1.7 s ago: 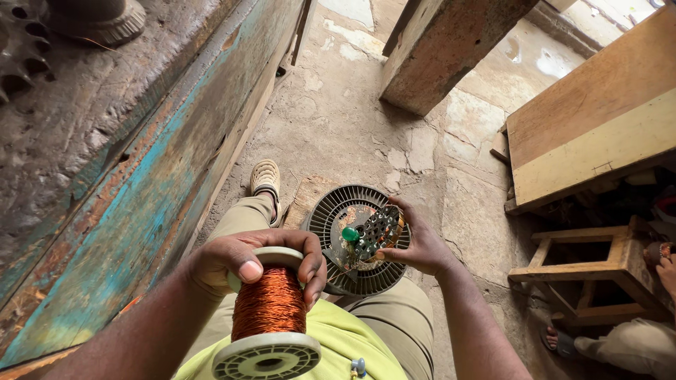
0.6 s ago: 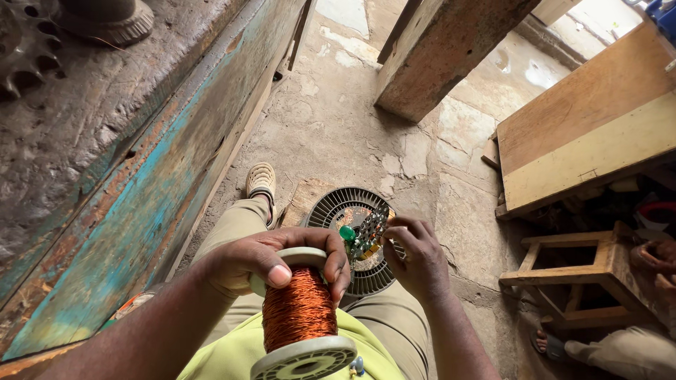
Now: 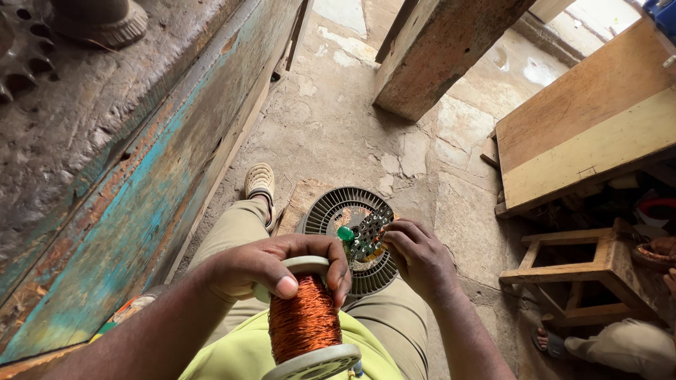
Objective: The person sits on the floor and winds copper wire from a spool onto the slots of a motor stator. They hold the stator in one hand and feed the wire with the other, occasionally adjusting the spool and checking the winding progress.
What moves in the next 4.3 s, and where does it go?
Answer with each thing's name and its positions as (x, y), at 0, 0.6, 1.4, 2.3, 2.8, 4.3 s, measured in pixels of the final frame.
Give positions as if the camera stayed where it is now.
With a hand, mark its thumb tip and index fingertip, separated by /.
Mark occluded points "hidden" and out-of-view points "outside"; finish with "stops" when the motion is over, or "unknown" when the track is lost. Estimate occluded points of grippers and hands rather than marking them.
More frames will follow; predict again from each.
spool of copper wire: (304, 320) (307, 317) (284, 284) (291, 309) (296, 317) (296, 272)
left hand: (283, 288)/(327, 283) (289, 286)/(328, 279) (241, 244)/(300, 237) (248, 273)/(313, 265) (259, 282)/(320, 274) (254, 237)/(314, 217)
right hand: (387, 245)/(387, 236) (395, 225)/(400, 221) (388, 245)/(392, 242) (378, 239)/(377, 229) (391, 247)/(389, 237) (400, 214)/(402, 211)

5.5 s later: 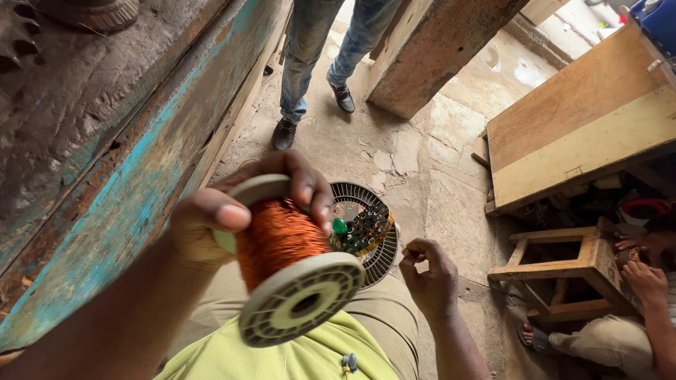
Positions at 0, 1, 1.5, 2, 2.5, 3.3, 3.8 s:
spool of copper wire: (285, 256) (259, 243) (215, 213) (146, 188) (209, 198) (102, 91) (154, 111)
left hand: (236, 219)/(296, 200) (196, 200)/(259, 183) (137, 163)/(213, 153) (93, 154)/(187, 135) (78, 145)/(176, 120) (41, 143)/(98, 124) (57, 147)/(109, 143)
right hand: (404, 255)/(408, 247) (418, 212)/(419, 205) (402, 263)/(402, 253) (385, 221)/(382, 214) (422, 217)/(424, 213) (398, 234)/(398, 233) (382, 227)/(382, 225)

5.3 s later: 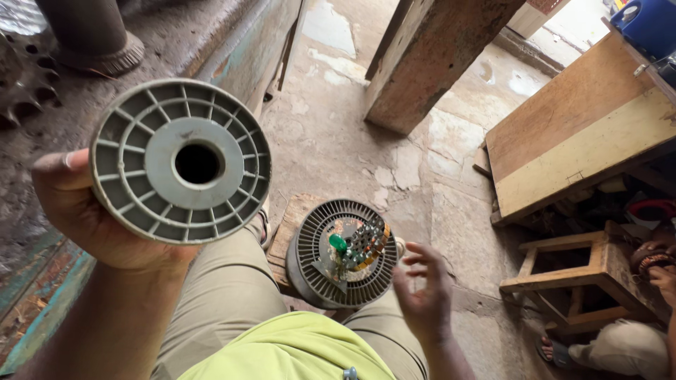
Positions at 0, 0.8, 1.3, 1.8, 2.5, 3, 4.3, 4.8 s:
spool of copper wire: (181, 160) (187, 165) (193, 162) (181, 160) (204, 221) (213, 213) (206, 203) (201, 194)
left hand: (105, 164)/(118, 183) (126, 176)/(114, 159) (122, 168)/(125, 170) (121, 173)/(107, 161) (108, 175)/(149, 161) (126, 178)/(188, 162) (104, 174)/(157, 158) (112, 167)/(158, 149)
right hand: (398, 269)/(410, 248) (384, 219)/(382, 218) (434, 238)/(432, 238) (455, 280)/(449, 277) (378, 260)/(387, 266) (381, 236)/(386, 236) (426, 208)/(425, 214) (459, 275)/(454, 276)

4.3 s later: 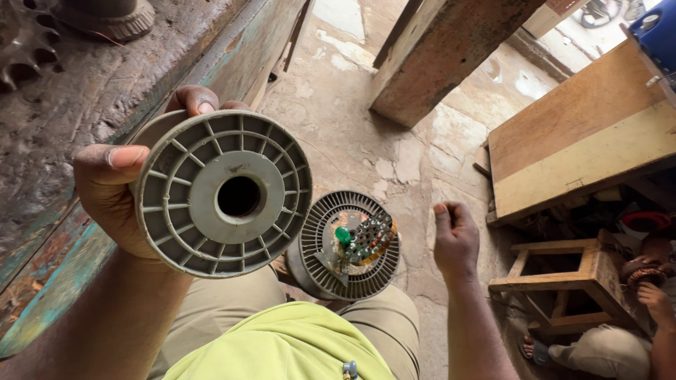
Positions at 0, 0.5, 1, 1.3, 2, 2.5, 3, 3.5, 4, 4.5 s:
spool of copper wire: (222, 192) (217, 182) (206, 175) (268, 195) (357, 240) (339, 266) (334, 296) (345, 310) (352, 311) (343, 268)
left hand: (109, 153)/(170, 138) (118, 146)/(171, 128) (86, 164)/(135, 137) (198, 160)/(237, 147) (342, 240)/(343, 212) (342, 271)/(342, 237) (344, 280)/(342, 261) (342, 293)/(360, 279) (347, 294)/(362, 282) (319, 240)/(353, 223)
right hand: (436, 205)/(434, 211) (464, 275)/(458, 276) (377, 286)/(377, 284) (486, 259)/(475, 249) (354, 313)/(346, 309) (362, 299)/(362, 288) (363, 275)/(359, 266) (383, 229)/(381, 221) (406, 244)/(406, 240) (373, 253)/(380, 243)

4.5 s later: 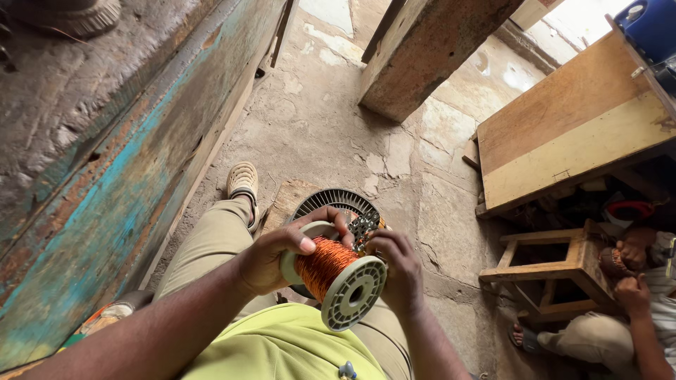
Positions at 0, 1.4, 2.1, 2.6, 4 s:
spool of copper wire: (332, 273) (353, 236) (334, 221) (347, 228) (331, 213)
left hand: (306, 245)/(343, 227) (327, 208)/(358, 201) (295, 190)/(339, 176) (313, 197)/(353, 185) (281, 176)/(330, 162)
right hand: (364, 255)/(371, 245) (394, 248)/(393, 239) (368, 239)/(373, 222) (394, 239)/(396, 229) (399, 240)/(395, 230)

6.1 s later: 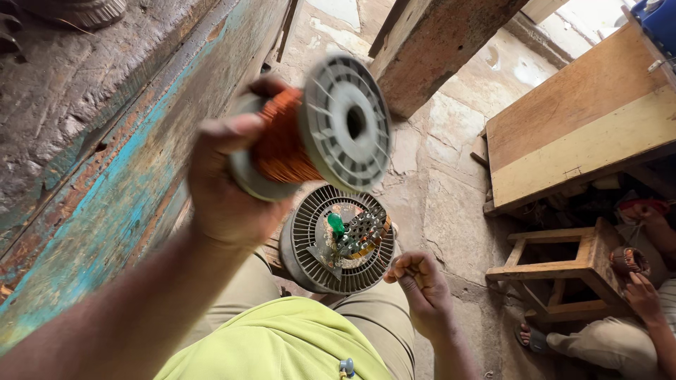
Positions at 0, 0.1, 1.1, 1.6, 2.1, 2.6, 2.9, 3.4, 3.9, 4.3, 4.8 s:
spool of copper wire: (306, 132) (279, 109) (360, 215) (362, 188) (348, 264) (349, 286) (352, 294) (347, 310) (347, 299) (352, 309) (348, 314)
left hand: (242, 121)/(283, 99) (202, 102)/(242, 89) (350, 203)/(359, 177) (347, 178)/(341, 163) (359, 257)/(358, 224) (353, 272)/(354, 257) (352, 283)/(356, 267) (342, 301)/(357, 280) (339, 291)/(355, 268) (341, 302)/(356, 281) (339, 306)/(358, 281)
right hand: (399, 276)/(397, 271) (397, 269)/(394, 262) (412, 226)/(409, 217) (387, 271)/(384, 265) (377, 249)/(373, 242) (388, 234)/(389, 228) (391, 249)/(395, 245) (373, 250)/(375, 243) (387, 236)/(390, 228) (396, 229)/(398, 224) (392, 259)/(393, 258)

